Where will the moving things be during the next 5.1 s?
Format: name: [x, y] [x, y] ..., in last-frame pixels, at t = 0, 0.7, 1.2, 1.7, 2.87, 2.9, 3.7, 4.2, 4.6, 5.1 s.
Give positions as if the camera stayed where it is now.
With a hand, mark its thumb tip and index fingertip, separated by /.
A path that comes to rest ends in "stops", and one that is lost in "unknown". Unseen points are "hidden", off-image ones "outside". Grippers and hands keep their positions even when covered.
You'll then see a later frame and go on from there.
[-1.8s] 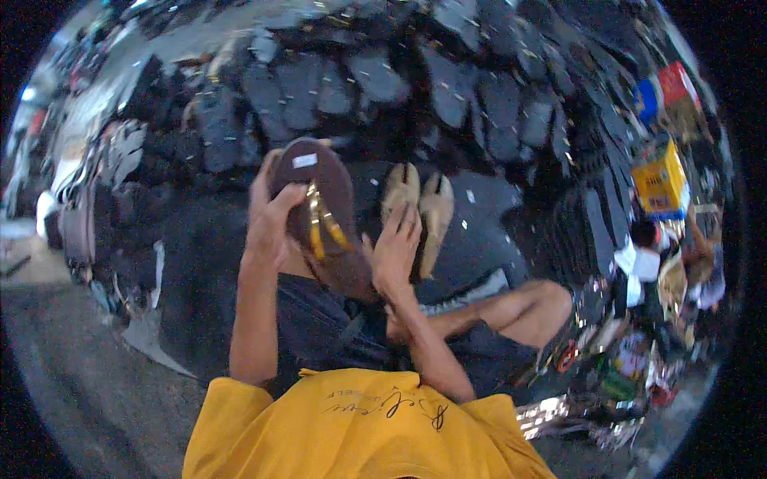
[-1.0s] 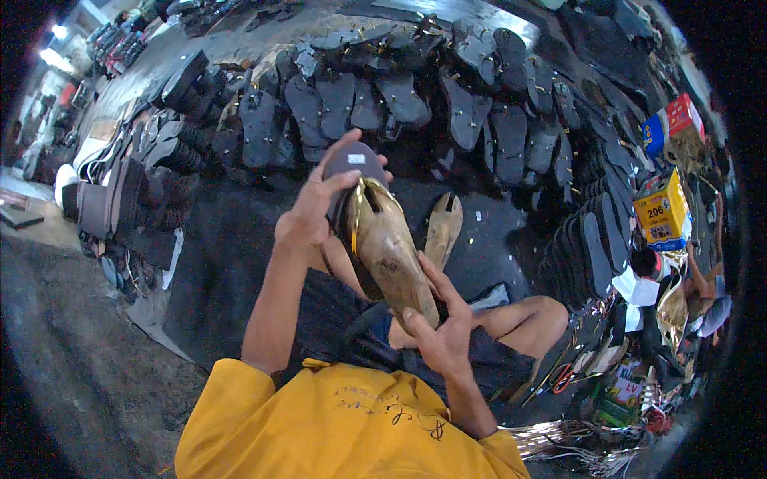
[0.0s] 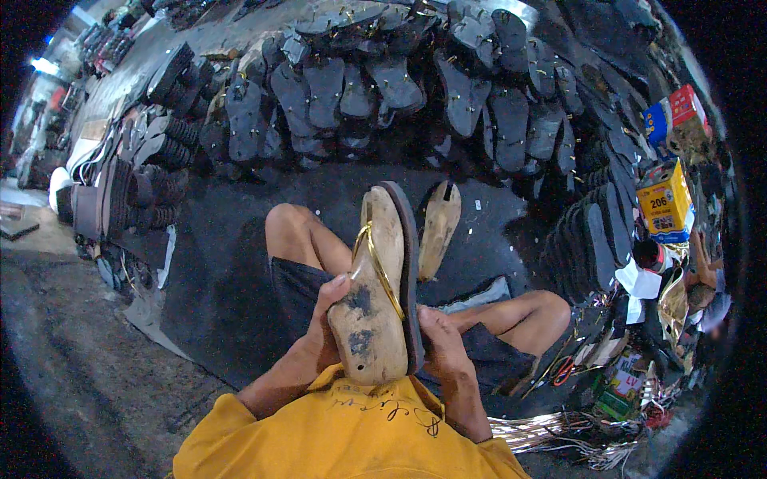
brown flip-flop with gold straps: [405, 273] [424, 226] [403, 267] [428, 221] [403, 261] [403, 260] [196, 217] [206, 207] stops
brown flip-flop with gold straps: hidden hidden hidden hidden hidden hidden hidden [410, 193] [429, 285] [417, 299]
wooden shoe last: [373, 290] [403, 258] [425, 279] [437, 245] [404, 201] stops
left hand: [338, 279]/[374, 284] [421, 272]/[402, 234] [388, 288]/[377, 297] [395, 270]/[397, 277] [364, 299]/[356, 257] [367, 299]/[359, 259] [207, 222]/[206, 225] [372, 225]/[335, 162] [415, 307]/[430, 264] [401, 323]/[415, 300]
right hand: [419, 302]/[401, 313] [423, 291]/[428, 273] [444, 335]/[414, 308] [405, 313]/[471, 244] [435, 253]/[427, 245] [438, 250]/[429, 246] [549, 163]/[544, 136] [482, 234]/[488, 220] [439, 287]/[451, 256] [413, 318]/[432, 268]

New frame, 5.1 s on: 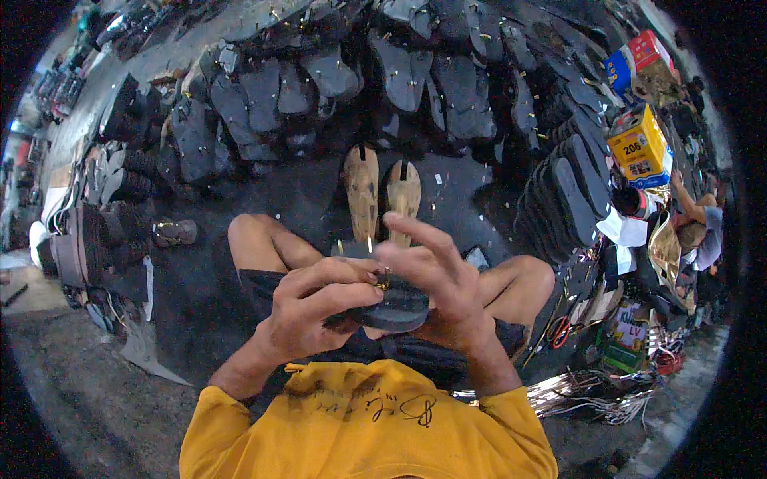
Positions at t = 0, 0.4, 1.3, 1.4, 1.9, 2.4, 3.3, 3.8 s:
brown flip-flop with gold straps: [378, 293] [311, 214] [311, 212] [315, 210] [368, 244] [392, 222] [380, 249] [348, 182]
wooden shoe last: [361, 192] [371, 191] [347, 229] [345, 228] [343, 267] [389, 252] [427, 266] [365, 199]
left hand: [368, 320]/[374, 295] [291, 196]/[279, 164] [311, 172]/[311, 141] [305, 190]/[309, 168] [314, 254]/[346, 259] [388, 268]/[355, 230] [363, 282]/[364, 288] [340, 247]/[338, 229]
right hand: [376, 314]/[386, 259] [354, 225]/[385, 197] [360, 285]/[373, 238] [356, 285]/[370, 239] [387, 272]/[373, 287] [401, 271]/[383, 263] [419, 302]/[413, 255] [344, 271]/[392, 200]

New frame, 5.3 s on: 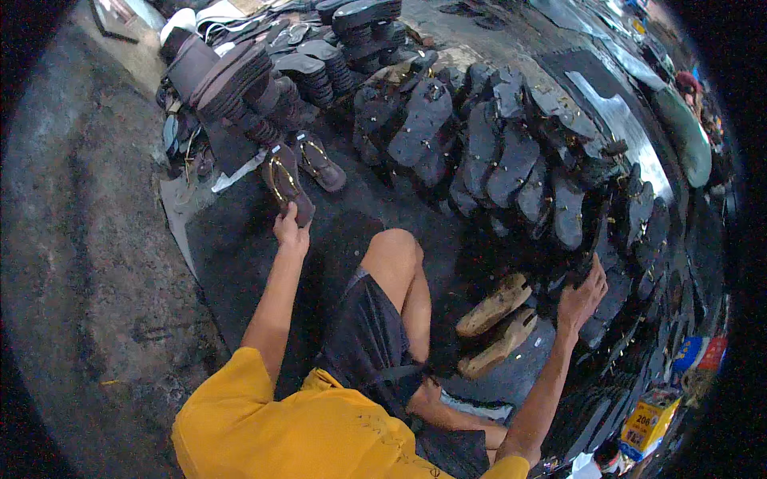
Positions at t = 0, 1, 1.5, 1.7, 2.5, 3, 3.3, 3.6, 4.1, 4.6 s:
brown flip-flop with gold straps: [599, 237] [534, 420] [506, 408] [495, 333] [498, 324] [500, 323] [493, 363] [492, 378] [542, 360] [510, 392]
wooden shoe last: [493, 305] [493, 305] [493, 305] [493, 305] [481, 342] [468, 324] [449, 353] [441, 369] [504, 358] [487, 403]
left hand: [288, 201]/[289, 200] [479, 432]/[538, 430] [467, 411]/[498, 413] [465, 308]/[482, 293] [500, 271]/[518, 231] [461, 320]/[456, 323] [447, 332]/[451, 346] [423, 333]/[452, 357] [505, 377]/[491, 330] [481, 411]/[462, 408]
right hand: [579, 269]/[599, 254] [504, 432]/[530, 416] [469, 423]/[511, 406] [491, 337]/[515, 322] [454, 395]/[489, 365] [442, 383]/[471, 358] [465, 379]/[443, 380] [459, 413]/[437, 406] [462, 402]/[504, 380] [469, 444]/[470, 389]

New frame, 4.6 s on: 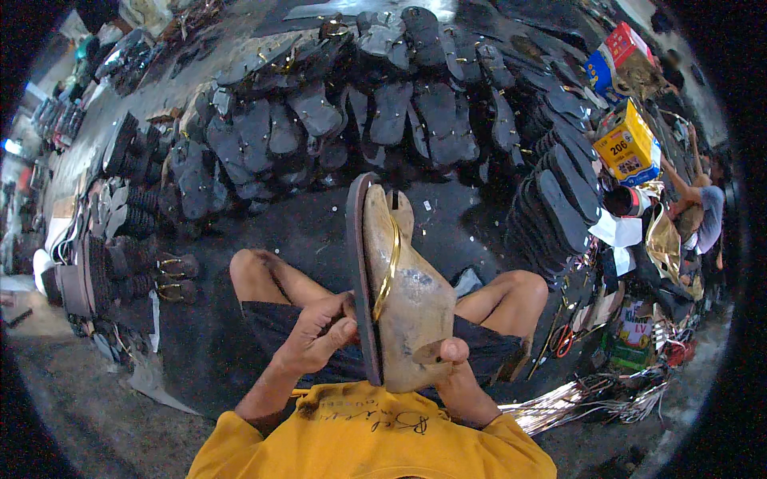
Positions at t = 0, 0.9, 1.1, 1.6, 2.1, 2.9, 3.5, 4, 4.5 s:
brown flip-flop with gold straps: [363, 281] [319, 219] [268, 208] [336, 250] [341, 286] [149, 315] [165, 321] stops
brown flip-flop with gold straps: hidden hidden hidden hidden hidden hidden [281, 225] [393, 293] [385, 298]
wooden shoe last: [405, 299] [332, 237] [331, 303] [358, 212] stops
left hand: [355, 319]/[355, 329] [297, 284]/[298, 269] [240, 244]/[241, 225] [315, 297]/[295, 257] [308, 305]/[305, 285] [163, 326]/[168, 326] [244, 247]/[219, 206] [377, 315]/[388, 276] [366, 312]/[386, 297]
right hand: [414, 346]/[389, 301] [322, 300]/[361, 235] [335, 336]/[364, 273] [370, 246]/[381, 197] [378, 261]/[374, 255] [345, 131]/[331, 106] [363, 241]/[366, 221] [393, 344]/[404, 276] [393, 309]/[390, 275]

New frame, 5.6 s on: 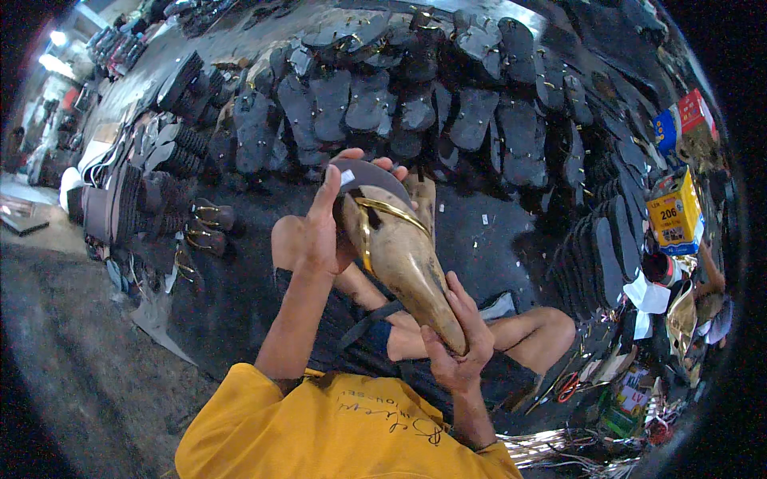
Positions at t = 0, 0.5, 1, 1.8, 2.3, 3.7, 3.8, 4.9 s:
brown flip-flop with gold straps: [374, 222] [395, 237] [406, 297] [435, 229] [408, 277] [460, 302] [459, 291] [203, 286]
wooden shoe last: [401, 266] [395, 255] [370, 310] [428, 256] [445, 299] [474, 247] stops
left hand: [346, 172]/[361, 152] [377, 247]/[396, 248] [339, 281]/[382, 287] [402, 259]/[417, 246] [385, 304]/[399, 306] [425, 363]/[445, 338] [420, 352]/[435, 324] [209, 300]/[209, 304]
right hand: [427, 323]/[447, 287] [393, 308]/[411, 277] [421, 321]/[406, 344] [392, 337]/[457, 267] [466, 355]/[428, 311] [457, 264]/[482, 195] [459, 262]/[482, 195] [395, 106]/[398, 88]

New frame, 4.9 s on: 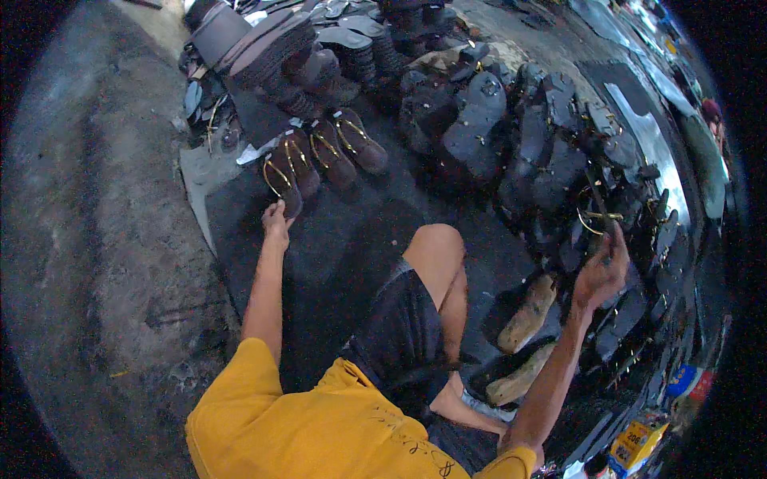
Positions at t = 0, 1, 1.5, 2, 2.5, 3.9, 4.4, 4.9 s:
brown flip-flop with gold straps: [282, 182] [327, 220] stops
brown flip-flop with gold straps: [597, 213] [541, 421] [512, 391] [512, 250] [524, 318] [563, 354] [529, 382] [541, 325]
wooden shoe last: [527, 313] [527, 313] [527, 313] [536, 356] [520, 352] [546, 365] [530, 412] [538, 345]
left hand: [278, 201]/[273, 202] [512, 449]/[551, 428] [504, 374]/[529, 368] [522, 223]/[540, 190] [558, 303]/[568, 268] [547, 396]/[541, 348] [512, 381]/[498, 384] [490, 334]/[494, 335]
right hand: [606, 238]/[618, 226] [522, 431]/[547, 421] [517, 377]/[548, 358] [507, 405]/[544, 375] [488, 391]/[532, 367] [497, 403]/[535, 391] [509, 452]/[520, 396] [486, 368]/[546, 364]

